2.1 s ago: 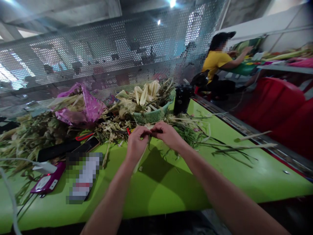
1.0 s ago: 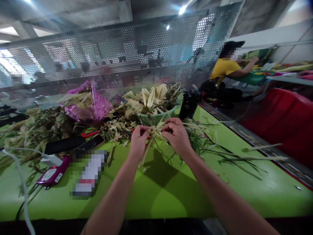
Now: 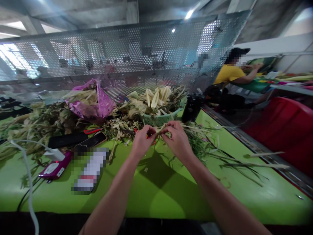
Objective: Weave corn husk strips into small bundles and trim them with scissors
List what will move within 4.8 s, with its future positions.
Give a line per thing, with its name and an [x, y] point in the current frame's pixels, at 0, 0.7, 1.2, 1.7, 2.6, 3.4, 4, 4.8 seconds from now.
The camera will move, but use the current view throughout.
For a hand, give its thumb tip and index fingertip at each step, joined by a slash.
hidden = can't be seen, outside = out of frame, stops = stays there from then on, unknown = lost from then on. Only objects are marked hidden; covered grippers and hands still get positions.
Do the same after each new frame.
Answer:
pale corn husk strip bundle: [159, 133] [158, 133] [157, 133] [152, 144] [151, 149] [151, 150] [152, 148] [151, 151]

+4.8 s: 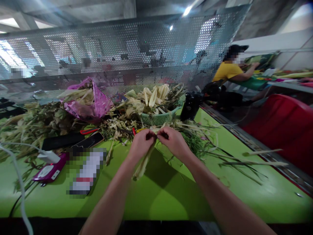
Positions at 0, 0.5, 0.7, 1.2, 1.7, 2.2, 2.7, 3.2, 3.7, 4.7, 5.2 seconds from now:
pale corn husk strip bundle: [149, 151] [151, 150] [154, 151] [155, 146] [155, 145] [157, 145] [156, 144] [146, 140] [142, 140] [121, 135] [111, 135]
left hand: [152, 138]/[155, 137] [157, 139]/[154, 138] [158, 139]/[153, 138] [154, 135]/[149, 135] [153, 134]/[150, 134] [153, 131]/[151, 133] [159, 133]/[157, 135] [151, 131]/[149, 133] [144, 127]/[143, 130] [116, 121]/[118, 123] [107, 121]/[109, 125]
right hand: [160, 136]/[159, 137] [159, 136]/[159, 137] [159, 136]/[159, 137] [162, 134]/[163, 136] [163, 133]/[168, 135] [164, 131]/[166, 134] [163, 132]/[166, 134] [159, 133]/[163, 135] [191, 143]/[193, 146] [195, 156]/[187, 151] [176, 148]/[175, 137]

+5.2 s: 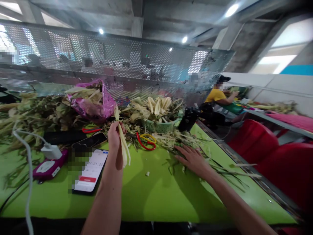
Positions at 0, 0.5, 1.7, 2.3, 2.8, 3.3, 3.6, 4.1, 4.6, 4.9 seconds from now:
pale corn husk strip bundle: [122, 136] [140, 137] [143, 137] [148, 139] [149, 141] [150, 143] [151, 144] [147, 141] [137, 139] [139, 138]
scissors with red and yellow handles: [144, 140] [147, 142] [189, 136] [171, 150] [169, 150] [168, 150] [168, 150] [170, 146] [165, 149] [171, 153]
left hand: [120, 122]/[120, 126] [140, 125]/[140, 127] [141, 125]/[140, 127] [148, 128]/[144, 130] [149, 129]/[146, 131] [152, 131]/[149, 133] [153, 131]/[150, 134] [148, 129]/[146, 132] [139, 127]/[139, 129] [141, 128]/[140, 129]
right hand: [176, 155]/[175, 145] [153, 144]/[146, 135] [192, 136]/[182, 128] [173, 150]/[162, 143] [170, 152]/[160, 146] [166, 152]/[160, 145] [165, 153]/[160, 145] [166, 150]/[163, 145] [169, 148]/[165, 141] [150, 143]/[149, 141]

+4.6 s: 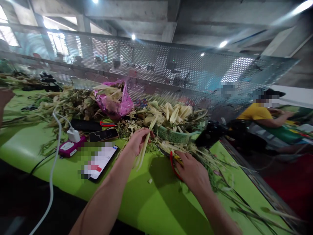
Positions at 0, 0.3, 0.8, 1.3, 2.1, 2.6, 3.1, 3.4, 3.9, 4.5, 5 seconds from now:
pale corn husk strip bundle: [146, 142] [148, 142] [149, 137] [159, 141] [182, 143] [190, 148] [195, 147] [193, 147] [175, 133] [187, 146] [172, 136]
scissors with red and yellow handles: [174, 161] [181, 167] stops
left hand: [150, 131]/[150, 132] [152, 132]/[151, 133] [151, 129]/[149, 130] [157, 133]/[154, 134] [168, 145]/[166, 151] [179, 157]/[175, 157] [180, 152]/[177, 160] [181, 153]/[176, 160] [169, 141]/[167, 146] [177, 150]/[174, 156] [171, 140]/[172, 144]
right hand: [179, 161]/[176, 152] [159, 150]/[158, 147] [196, 154]/[196, 156] [168, 152]/[165, 145] [198, 146]/[200, 139] [206, 147]/[202, 148] [209, 147]/[205, 146] [211, 148]/[211, 152] [191, 154]/[188, 155] [202, 148]/[199, 149] [188, 151]/[192, 158]

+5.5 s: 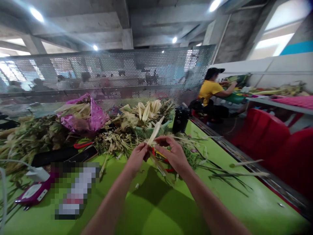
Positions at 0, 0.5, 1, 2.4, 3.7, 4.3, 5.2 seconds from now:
pale corn husk strip bundle: [153, 140] [157, 144] [159, 150] [151, 147] [154, 152] [157, 155] [144, 142]
left hand: [150, 144]/[151, 151] [152, 147]/[152, 144] [157, 155]/[157, 153] [150, 148]/[150, 146] [154, 154]/[152, 146] [157, 157]/[157, 157] [147, 143]/[146, 143]
right hand: [157, 146]/[156, 141] [159, 141]/[157, 144] [155, 147]/[157, 153] [156, 149]/[154, 146] [155, 148]/[153, 147] [153, 147]/[152, 148] [154, 148]/[155, 141]

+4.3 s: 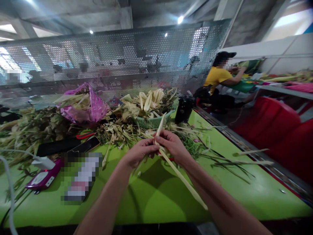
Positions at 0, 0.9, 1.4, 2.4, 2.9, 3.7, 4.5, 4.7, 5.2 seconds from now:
pale corn husk strip bundle: [159, 145] [146, 132] [141, 133] [138, 134] [138, 134] [147, 134] [145, 134] [144, 134] [155, 130]
left hand: [159, 147]/[159, 147] [149, 133]/[148, 133] [145, 132]/[144, 133] [142, 131]/[140, 131] [144, 133]/[142, 132] [154, 141]/[153, 136] [151, 137]/[147, 133] [148, 135]/[145, 132] [155, 142]/[154, 140]
right hand: [156, 137]/[155, 138] [156, 138]/[157, 131] [152, 146]/[148, 146] [145, 159]/[137, 155] [142, 157]/[139, 157] [157, 134]/[159, 137] [157, 136]/[163, 126] [157, 139]/[153, 134] [154, 138]/[156, 138]

